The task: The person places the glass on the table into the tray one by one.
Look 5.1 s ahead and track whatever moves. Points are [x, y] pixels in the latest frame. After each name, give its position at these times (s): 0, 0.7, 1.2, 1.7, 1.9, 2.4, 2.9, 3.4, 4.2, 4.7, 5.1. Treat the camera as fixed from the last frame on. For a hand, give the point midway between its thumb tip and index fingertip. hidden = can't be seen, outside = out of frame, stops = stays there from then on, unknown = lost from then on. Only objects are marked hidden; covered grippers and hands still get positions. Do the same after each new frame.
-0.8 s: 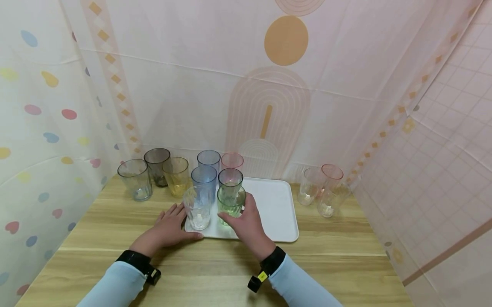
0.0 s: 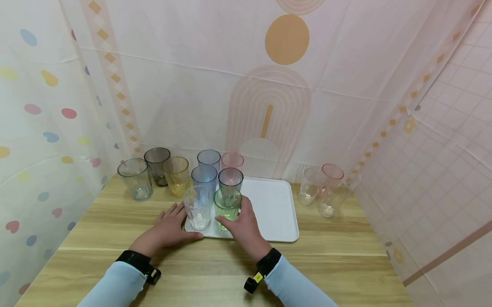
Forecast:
clear glass: [332, 201] [332, 201] [332, 201] [332, 199] [333, 199] [331, 203] [309, 201] [275, 196] [258, 179] [256, 172] [255, 173]
right hand: [215, 204] [249, 207] [324, 200] [323, 193] [323, 192] [323, 196] [300, 194] [265, 188] [248, 172] [246, 165] [245, 167]

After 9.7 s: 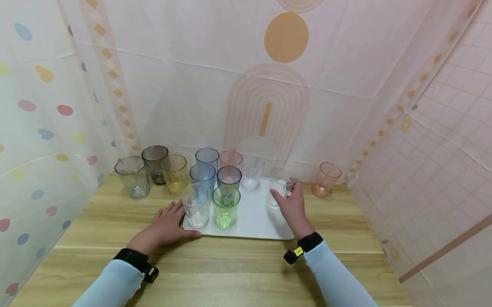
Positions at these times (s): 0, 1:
clear glass: [278, 190] [254, 190]
right hand: [269, 183] [244, 184]

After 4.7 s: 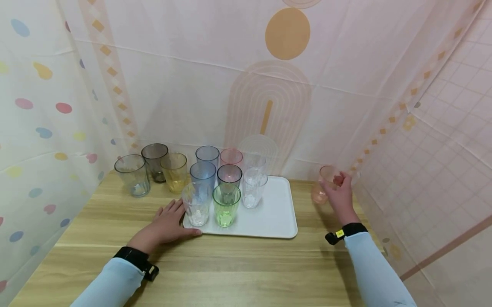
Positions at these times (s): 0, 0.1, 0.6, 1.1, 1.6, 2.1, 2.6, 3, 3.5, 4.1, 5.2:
pink glass: [325, 184] [323, 188] [301, 201] [270, 206] [256, 205] stops
right hand: [318, 175] [316, 178] [294, 192] [262, 197] [247, 197] [244, 200] [243, 200] [245, 200] [253, 206] [271, 231] [272, 249]

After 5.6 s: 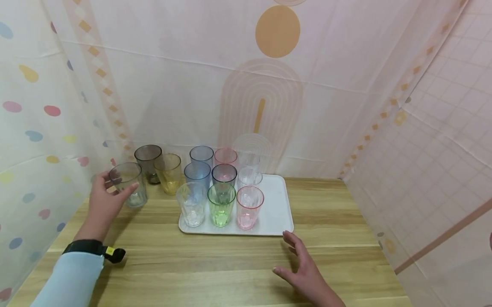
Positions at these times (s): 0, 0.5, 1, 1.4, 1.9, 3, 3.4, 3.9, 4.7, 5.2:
gray-blue glass: [130, 185] [154, 221] [216, 240] [237, 245] [247, 241] [282, 184] [276, 168] [272, 170] stops
left hand: [117, 176] [143, 216] [204, 237] [225, 243] [207, 239] [160, 221] [160, 221] unknown
right hand: [268, 247] [255, 245] [236, 241] [228, 244] [238, 239] [272, 181] [266, 166] [262, 167] [271, 182] [269, 226]

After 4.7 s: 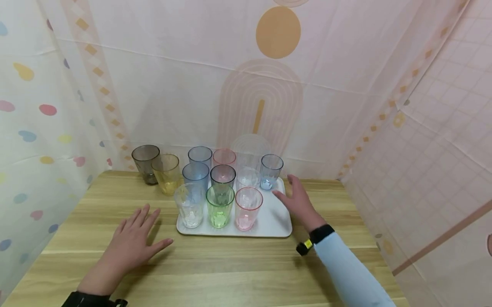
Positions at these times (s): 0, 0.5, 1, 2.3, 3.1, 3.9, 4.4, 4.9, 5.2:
dark smoky brown glass: [147, 164] [147, 164] [147, 164] [141, 170] [155, 223] [246, 257] [250, 257] [264, 251] [269, 247]
left hand: [156, 224] [156, 225] [134, 201] [127, 165] [143, 219] [230, 253] [230, 252] [178, 239] [160, 236]
right hand: [270, 183] [268, 228] [269, 242] [271, 243] [272, 244] [240, 251] [239, 254] [252, 248] [259, 242]

